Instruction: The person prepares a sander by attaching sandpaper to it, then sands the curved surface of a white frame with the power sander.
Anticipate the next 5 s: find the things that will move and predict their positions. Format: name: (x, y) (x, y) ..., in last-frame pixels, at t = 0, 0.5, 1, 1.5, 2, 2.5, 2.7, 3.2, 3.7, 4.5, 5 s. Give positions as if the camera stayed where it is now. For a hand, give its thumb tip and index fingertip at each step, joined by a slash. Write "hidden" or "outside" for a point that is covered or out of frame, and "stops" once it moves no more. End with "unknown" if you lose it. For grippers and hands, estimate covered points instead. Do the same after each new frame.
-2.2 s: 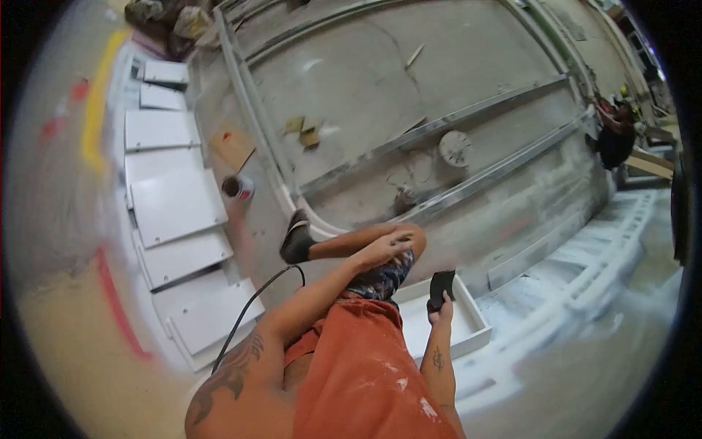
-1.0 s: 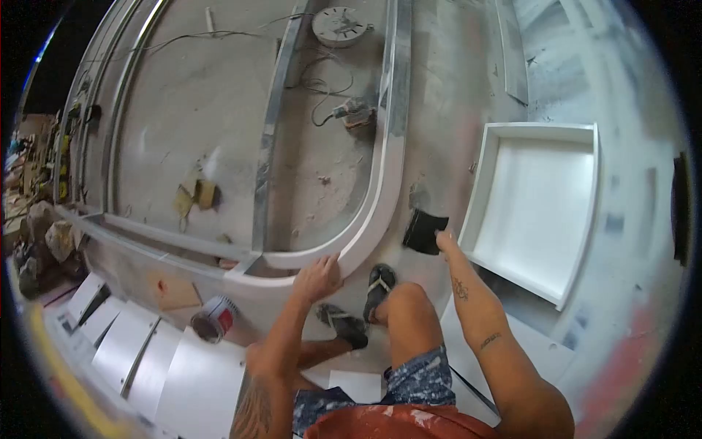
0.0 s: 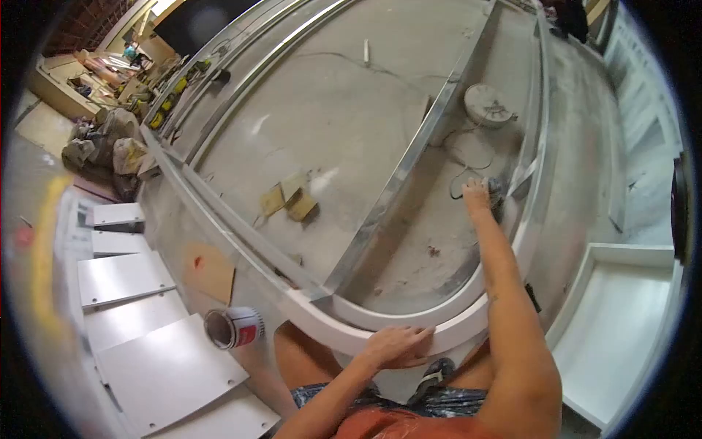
orange and grey power sander: (491, 193) (393, 230) hidden hidden (521, 350) (476, 366) (470, 362) (458, 356) stops
worn dusty sandpaper sheet: hidden hidden hidden hidden (525, 366) (477, 363) (464, 352) (460, 353) (464, 355) (467, 357) (465, 361)
left hand: (420, 360)/(427, 326) (424, 359)/(424, 331) (423, 356)/(425, 329) (425, 359)/(422, 336) (434, 350)/(429, 327) (446, 359)/(455, 362) (455, 355)/(455, 351) (457, 367)/(451, 339) (452, 346)/(456, 335) (445, 346)/(466, 338) (448, 346)/(469, 344)
right hand: (465, 193)/(462, 181) (421, 183)/(417, 177) unknown

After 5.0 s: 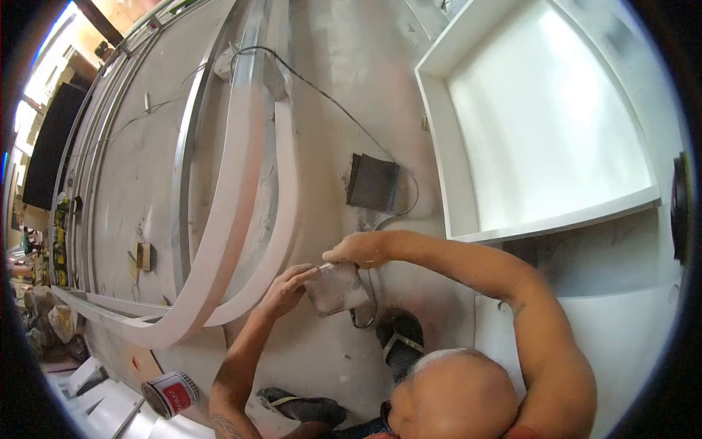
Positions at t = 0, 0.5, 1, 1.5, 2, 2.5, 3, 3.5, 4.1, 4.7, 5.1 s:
orange and grey power sander: (338, 290) (341, 284) (335, 279) (343, 268) (342, 264) (348, 291) (332, 277) (327, 278) stops
worn dusty sandpaper sheet: (336, 289) (339, 283) (333, 280) (346, 262) (350, 256) (302, 284) (221, 342) stops
fresh yellow-backed black sandpaper sheet: hidden hidden hidden hidden hidden hidden hidden hidden (369, 185) (307, 229) (303, 224)
left hand: (307, 285)/(317, 266) (300, 273)/(312, 259) (329, 302)/(310, 280) (337, 288)/(319, 271) (329, 287)/(319, 288) (332, 304)/(328, 296) (305, 300)/(305, 288) (292, 273)/(287, 260) (297, 265)/(288, 253) (303, 253)/(296, 239) (291, 239)/(286, 231)
right hand: (351, 263)/(337, 257) (357, 254)/(338, 245) (356, 291)/(355, 265) (360, 277)/(357, 259) (362, 271)/(354, 258) (286, 273)/(293, 269) (347, 199)/(347, 182) (379, 202)/(373, 178) (377, 197)/(377, 192) (326, 227)/(312, 198) (323, 238)/(326, 231)

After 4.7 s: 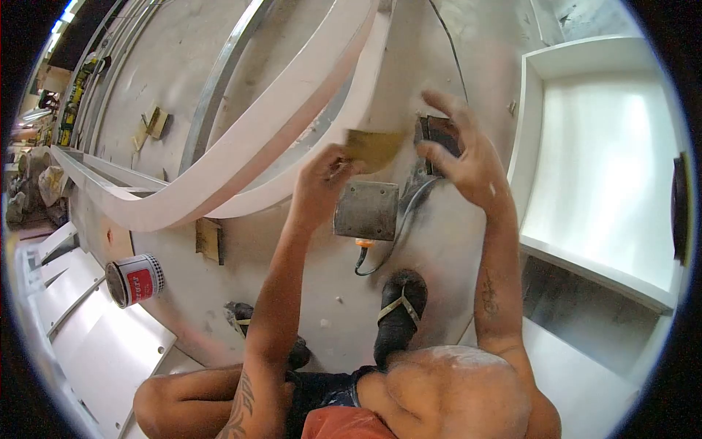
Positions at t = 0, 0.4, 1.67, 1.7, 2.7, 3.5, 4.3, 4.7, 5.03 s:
orange and grey power sander: (366, 212) (366, 212) (373, 237) (374, 238) (366, 225) stops
fresh yellow-backed black sandpaper sheet: (374, 148) (370, 141) (377, 177) (378, 177) (369, 164) (373, 163) stops
left hand: (357, 173)/(355, 153) (352, 151)/(348, 141) (343, 186)/(343, 169) (342, 186)/(343, 169) (335, 189)/(341, 183) (333, 203)/(343, 182) (337, 197)/(342, 187) (337, 197)/(341, 195) (337, 198)/(343, 193)
right hand: (415, 155)/(414, 116) (386, 166)/(388, 160) (399, 202)/(398, 200) (399, 202)/(399, 200) (403, 196)/(396, 186) (405, 201)/(399, 187) (406, 202)/(403, 193) stops

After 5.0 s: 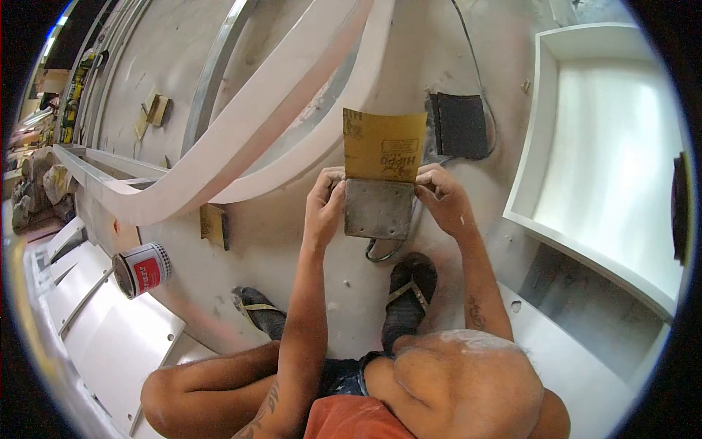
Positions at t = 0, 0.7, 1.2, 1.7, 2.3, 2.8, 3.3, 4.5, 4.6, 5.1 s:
fresh yellow-backed black sandpaper sheet: (383, 146) (383, 146) (378, 145) (380, 144) (390, 145) (389, 146) (387, 144) (371, 144) (371, 143) (362, 189)
left hand: (343, 180)/(349, 175) (339, 181)/(348, 179) (338, 179)/(343, 178) (341, 181)/(344, 178) (347, 183)/(350, 179) (346, 184)/(348, 181) (345, 183)/(347, 179) (346, 191)/(344, 184) (348, 192)/(344, 182) (341, 219)/(353, 175)
right hand: (415, 186)/(414, 180) (402, 191)/(410, 179) (401, 186)/(409, 176) (403, 185)/(410, 176) (420, 185)/(419, 179) (417, 184)/(417, 178) (417, 182)/(413, 177) (395, 181)/(404, 175) (394, 182)/(404, 176) (396, 199)/(379, 174)

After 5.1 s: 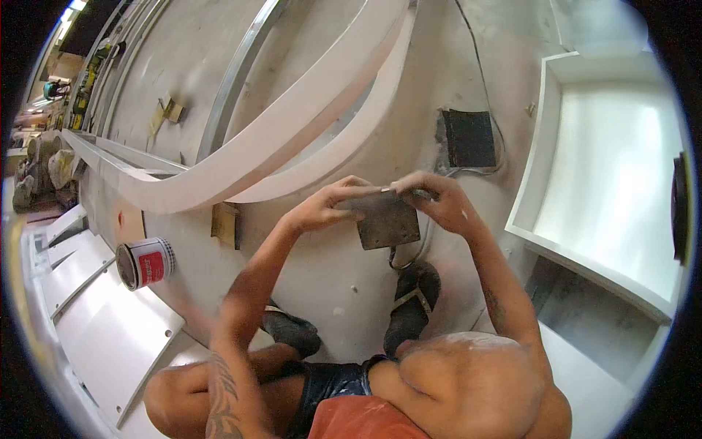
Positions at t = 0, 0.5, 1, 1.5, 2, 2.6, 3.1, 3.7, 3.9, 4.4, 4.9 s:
orange and grey power sander: (387, 222) (393, 225) (394, 235) stops
fresh yellow-backed black sandpaper sheet: (378, 196) (393, 220) (395, 207) (389, 211) stops
left hand: (356, 223)/(369, 183) (366, 251)/(386, 206) (368, 231)/(384, 195) (371, 224)/(382, 204) (377, 222)/(381, 208) (373, 217)/(376, 200) (386, 219)/(386, 201) (382, 217)/(384, 202) (382, 216)/(385, 203) (374, 217)/(382, 201) (367, 218)/(377, 199)
right hand: (410, 206)/(396, 183) (427, 233)/(400, 217) (420, 217)/(401, 196) (420, 220)/(396, 205) (404, 218)/(397, 200) (403, 215)/(400, 200) stops

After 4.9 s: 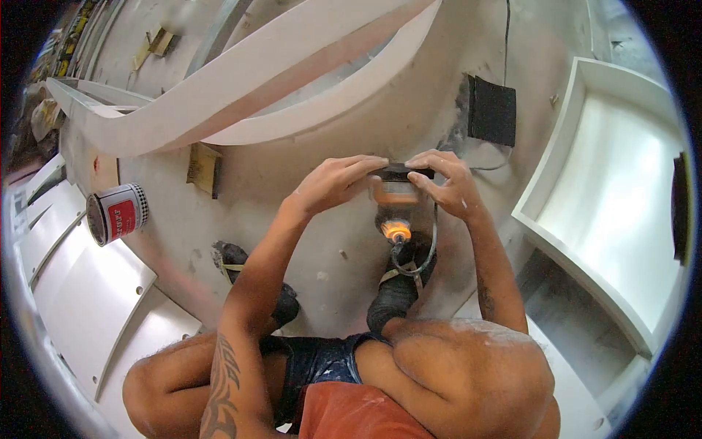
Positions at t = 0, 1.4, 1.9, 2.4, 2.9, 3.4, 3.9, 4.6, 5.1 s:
fresh yellow-backed black sandpaper sheet: (398, 171) (388, 172) (387, 173) (379, 175) (374, 173) (377, 176) (386, 175) (387, 174) (395, 175)
left hand: (373, 176)/(388, 157) (372, 178)/(383, 160) (363, 180)/(381, 161) stops
right hand: (414, 174)/(413, 164) (394, 175)/(401, 168) (387, 175)/(389, 163) (389, 178)/(392, 168) (381, 176)/(380, 163) (388, 183)/(384, 171) (408, 181)/(394, 170) (407, 186)/(402, 169) (417, 185)/(407, 169)

